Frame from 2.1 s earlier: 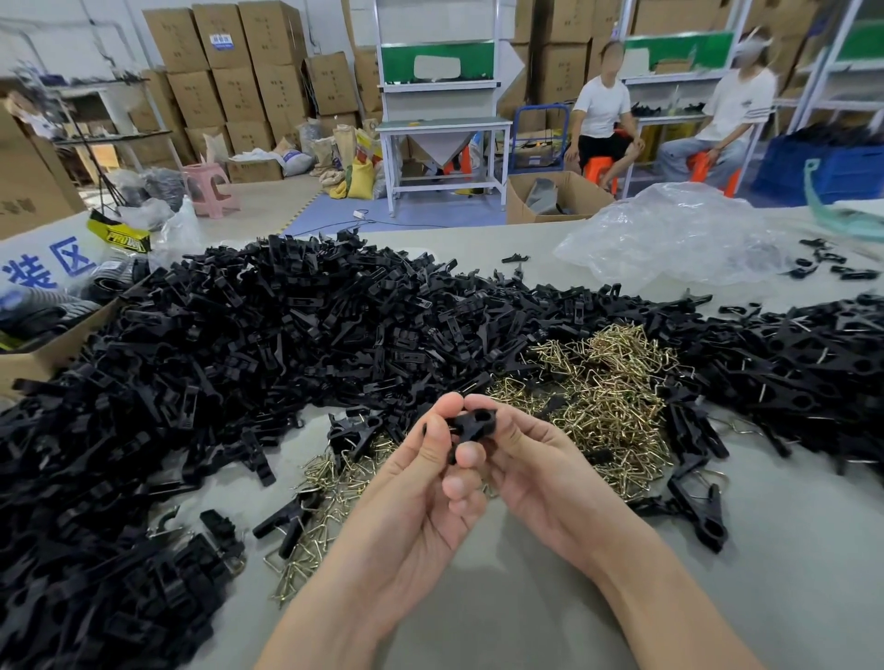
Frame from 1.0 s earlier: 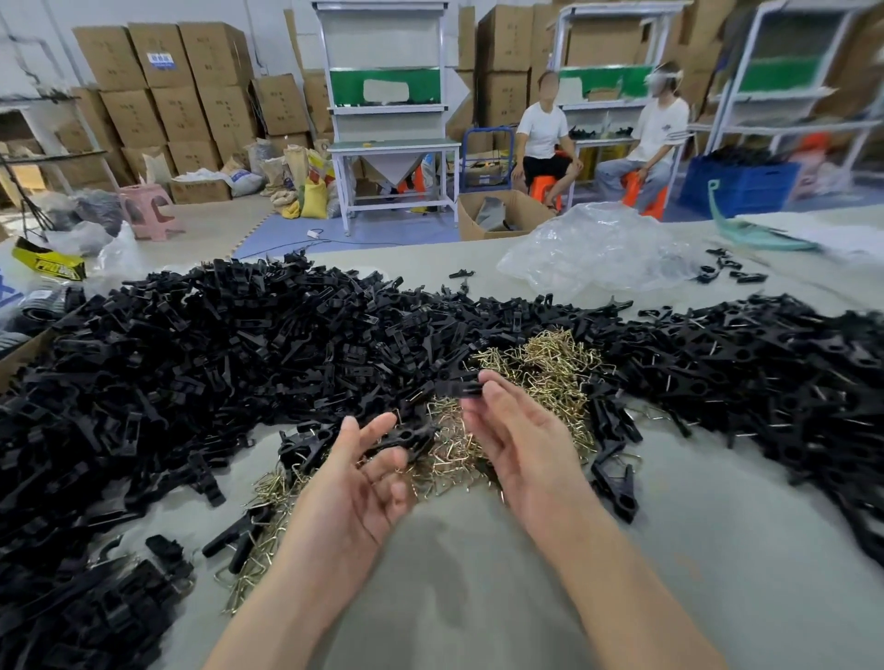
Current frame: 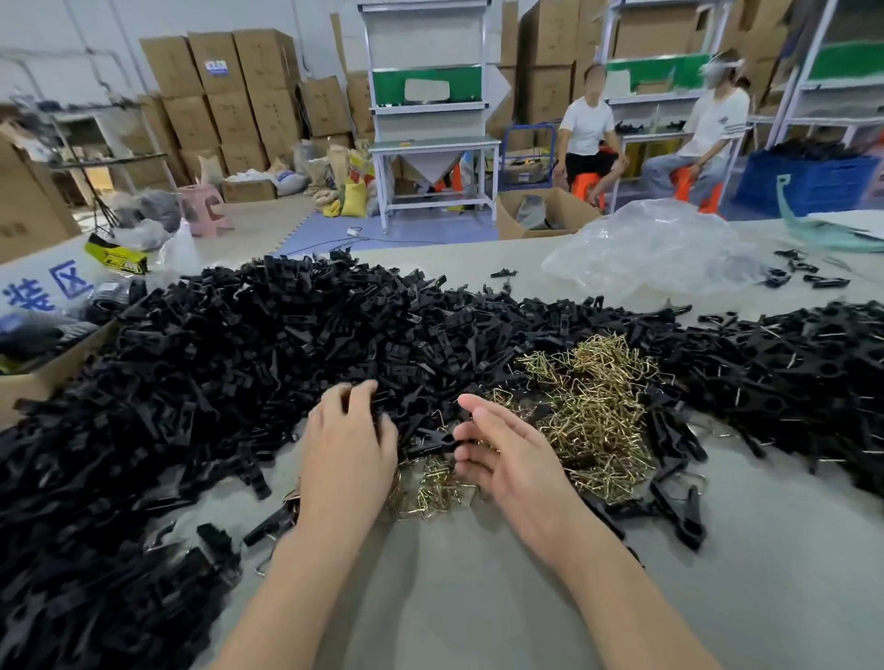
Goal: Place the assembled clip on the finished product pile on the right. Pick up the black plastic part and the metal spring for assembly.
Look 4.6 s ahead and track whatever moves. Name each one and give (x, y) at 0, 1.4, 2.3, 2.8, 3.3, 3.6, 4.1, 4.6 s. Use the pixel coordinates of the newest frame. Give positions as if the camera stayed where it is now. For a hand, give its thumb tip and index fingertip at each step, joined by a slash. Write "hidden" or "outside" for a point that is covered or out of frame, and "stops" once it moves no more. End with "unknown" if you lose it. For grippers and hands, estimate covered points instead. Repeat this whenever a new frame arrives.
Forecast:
black plastic clip: hidden (437, 422) (443, 418) (453, 417) (472, 407) (473, 404) (446, 421) (442, 419)
black plastic clip half: hidden (409, 432) (426, 427) (413, 408) (429, 414) stops
left hand: (385, 418)/(370, 384) (421, 425)/(434, 403) (431, 431)/(449, 395) (395, 406)/(412, 385) (412, 413)/(427, 403) (433, 422)/(439, 404) (432, 420)/(444, 399) (422, 416)/(428, 398)
right hand: (471, 415)/(452, 401) (428, 446)/(410, 446) (448, 413)/(433, 410) (462, 399)/(450, 404) (451, 418)/(445, 399) (455, 424)/(449, 390) (433, 436)/(428, 400) (428, 440)/(431, 390)

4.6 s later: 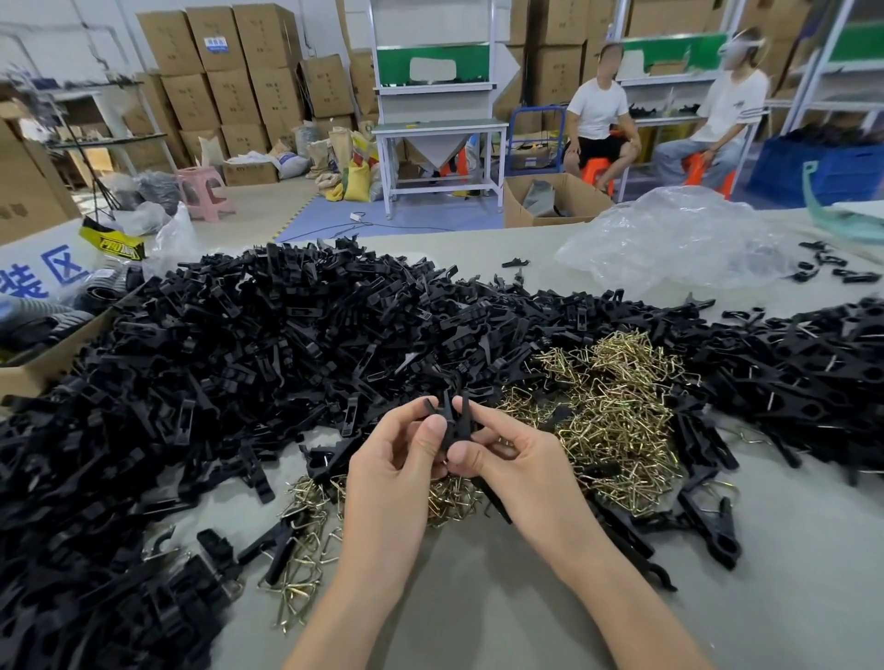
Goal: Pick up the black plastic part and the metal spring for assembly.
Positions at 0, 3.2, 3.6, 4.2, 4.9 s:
black plastic clip: (457, 424) hidden hidden hidden (437, 432)
left hand: (436, 420)/(443, 401) (576, 388)/(602, 377) (579, 384)/(608, 382) (527, 357)/(558, 333) (386, 424)/(399, 417)

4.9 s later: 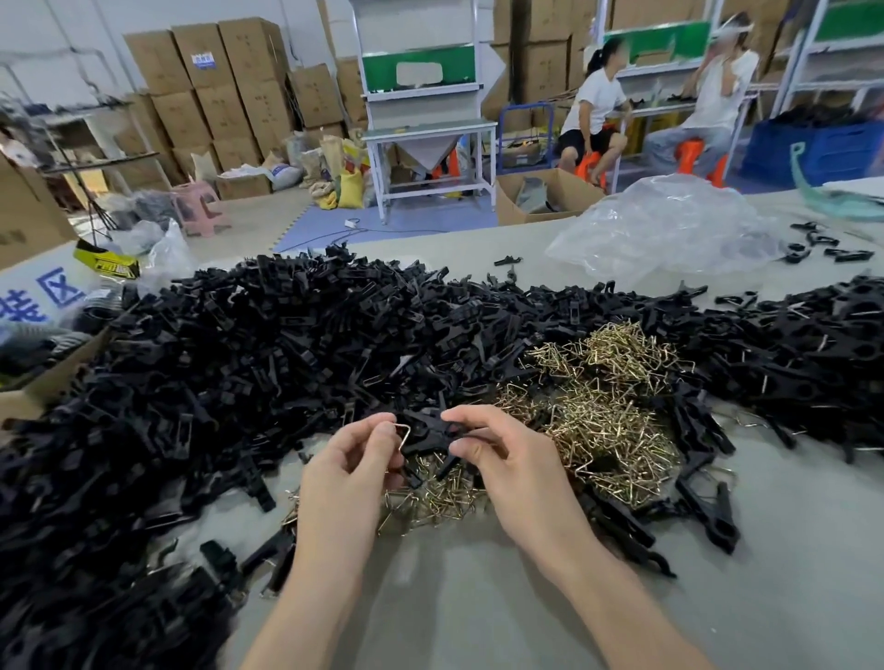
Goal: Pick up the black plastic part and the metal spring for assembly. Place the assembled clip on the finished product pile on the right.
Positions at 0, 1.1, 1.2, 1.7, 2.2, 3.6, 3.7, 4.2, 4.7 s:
black plastic clip: (432, 432) (424, 446) (428, 458) (438, 491) (439, 486) hidden hidden hidden hidden
black plastic clip: hidden hidden hidden hidden hidden hidden hidden (456, 431) (487, 423)
black plastic clip half: hidden hidden hidden hidden hidden hidden (358, 438) (428, 419) (399, 417)
left hand: (381, 427)/(394, 419) (400, 448)/(422, 441) (410, 444)/(451, 448) (439, 434)/(478, 441) (441, 425)/(474, 446) (366, 457)/(359, 449) (362, 445)/(355, 438) (431, 441)/(439, 448) (416, 433)/(407, 439)
right hand: (455, 440)/(440, 413) (438, 460)/(423, 435) (425, 469)/(414, 442) (409, 498)/(397, 479) (411, 499)/(406, 478) (475, 443)/(448, 418) (473, 442)/(447, 418) (450, 435)/(439, 410) (469, 429)/(465, 407)

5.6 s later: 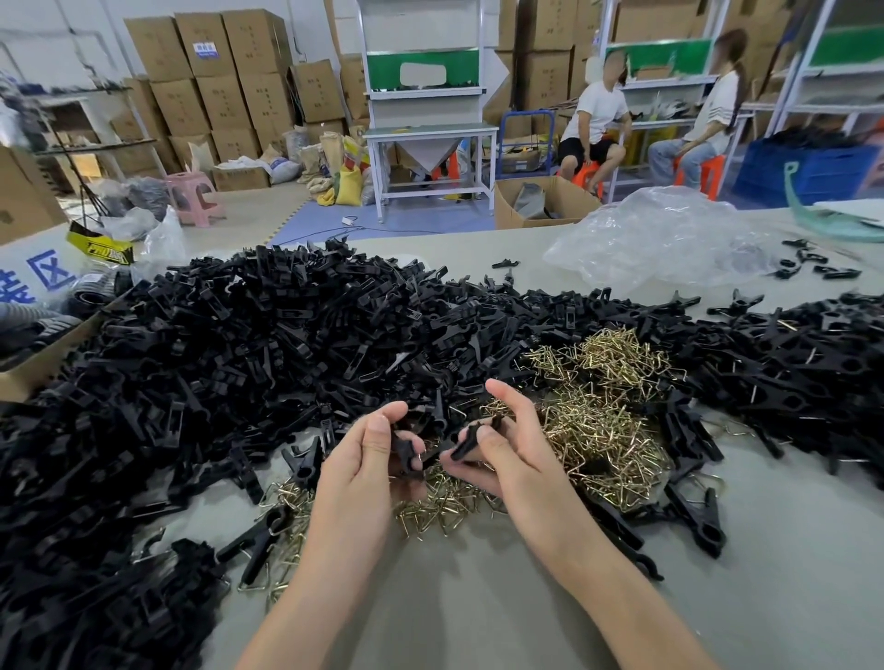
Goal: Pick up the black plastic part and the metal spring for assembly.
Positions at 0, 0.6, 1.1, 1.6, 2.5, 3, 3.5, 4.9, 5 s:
black plastic clip: (466, 443) (467, 440) (449, 432) (447, 433) (479, 428) (464, 430) (458, 426) stops
black plastic clip half: (403, 455) (408, 430) (440, 428) (440, 429) hidden hidden hidden hidden hidden
left hand: (380, 417)/(411, 406) (413, 439)/(421, 421) (431, 442)/(430, 419) (434, 443)/(440, 426) (467, 494)/(456, 464) (408, 433)/(426, 423) (428, 429)/(443, 446) (422, 428)/(444, 430) (423, 429)/(447, 431)
right hand: (483, 424)/(483, 379) (465, 433)/(459, 395) (455, 440)/(452, 402) (456, 439)/(453, 400) (495, 413)/(494, 388) (481, 423)/(474, 400) (468, 426)/(472, 407) (466, 431)/(471, 413) (470, 436)/(473, 413)

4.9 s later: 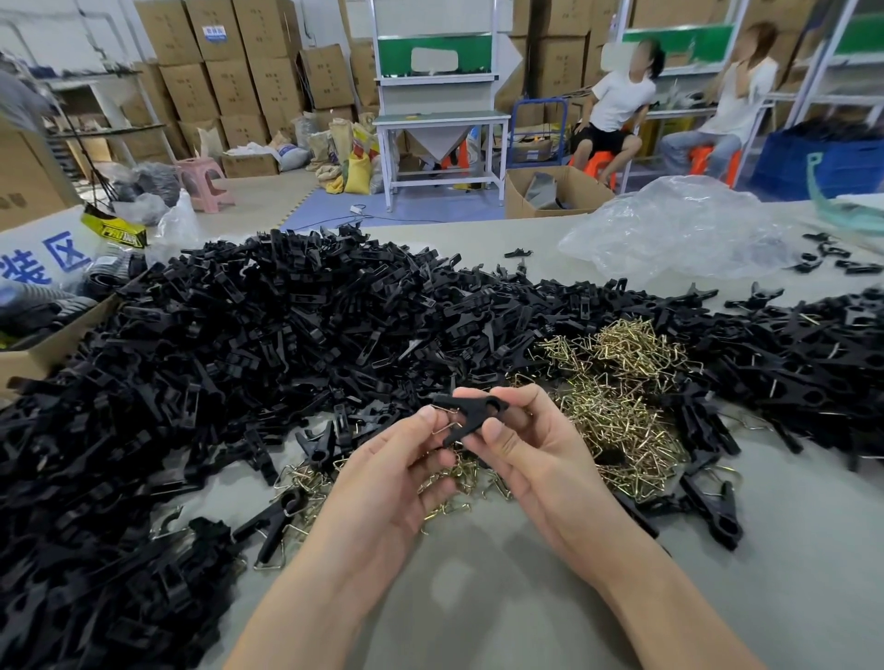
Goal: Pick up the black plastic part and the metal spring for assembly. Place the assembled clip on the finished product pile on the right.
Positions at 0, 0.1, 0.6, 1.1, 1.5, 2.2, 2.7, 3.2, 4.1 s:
black plastic clip: (470, 413) (470, 413) (467, 413) (465, 419) (454, 463) (455, 475) (449, 469) hidden hidden
left hand: (439, 413)/(461, 416) (441, 414)/(464, 417) (443, 418)/(470, 411) (450, 427)/(474, 427) (448, 405)/(504, 449) (457, 437)/(489, 447) (454, 418)/(484, 430) (430, 413)/(485, 435) (427, 455)/(414, 425)
right hand: (483, 418)/(488, 401) (486, 423)/(489, 400) (487, 422)/(487, 399) (479, 428)/(481, 404) (435, 471)/(430, 454) (426, 491)/(418, 475) (424, 481)/(415, 467) (600, 338)/(598, 329) (455, 428)/(454, 390)

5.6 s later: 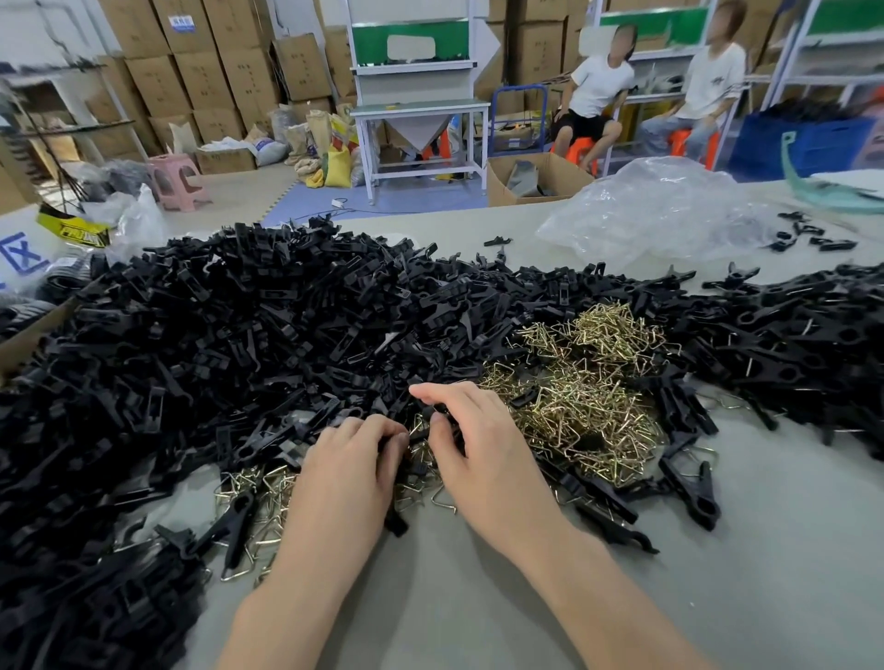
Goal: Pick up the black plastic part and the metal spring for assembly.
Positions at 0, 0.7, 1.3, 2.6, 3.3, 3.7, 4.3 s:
black plastic clip: (432, 412) (407, 433) (421, 398) (440, 395) (447, 396) (454, 393) (475, 360)
black plastic clip half: hidden (353, 424) (359, 392) (423, 391) (435, 391) (443, 391) hidden
left hand: (403, 434)/(404, 436) (368, 396)/(380, 400) (359, 385)/(350, 362) (427, 417)/(423, 388) (427, 415)/(435, 397) (445, 425)/(438, 383) (432, 447)/(431, 438)
right hand: (439, 414)/(414, 385) (391, 439)/(384, 417) (433, 393)/(427, 379) (423, 418)/(432, 391) (422, 421)/(443, 399) (442, 408)/(448, 382) (458, 381)/(456, 360)

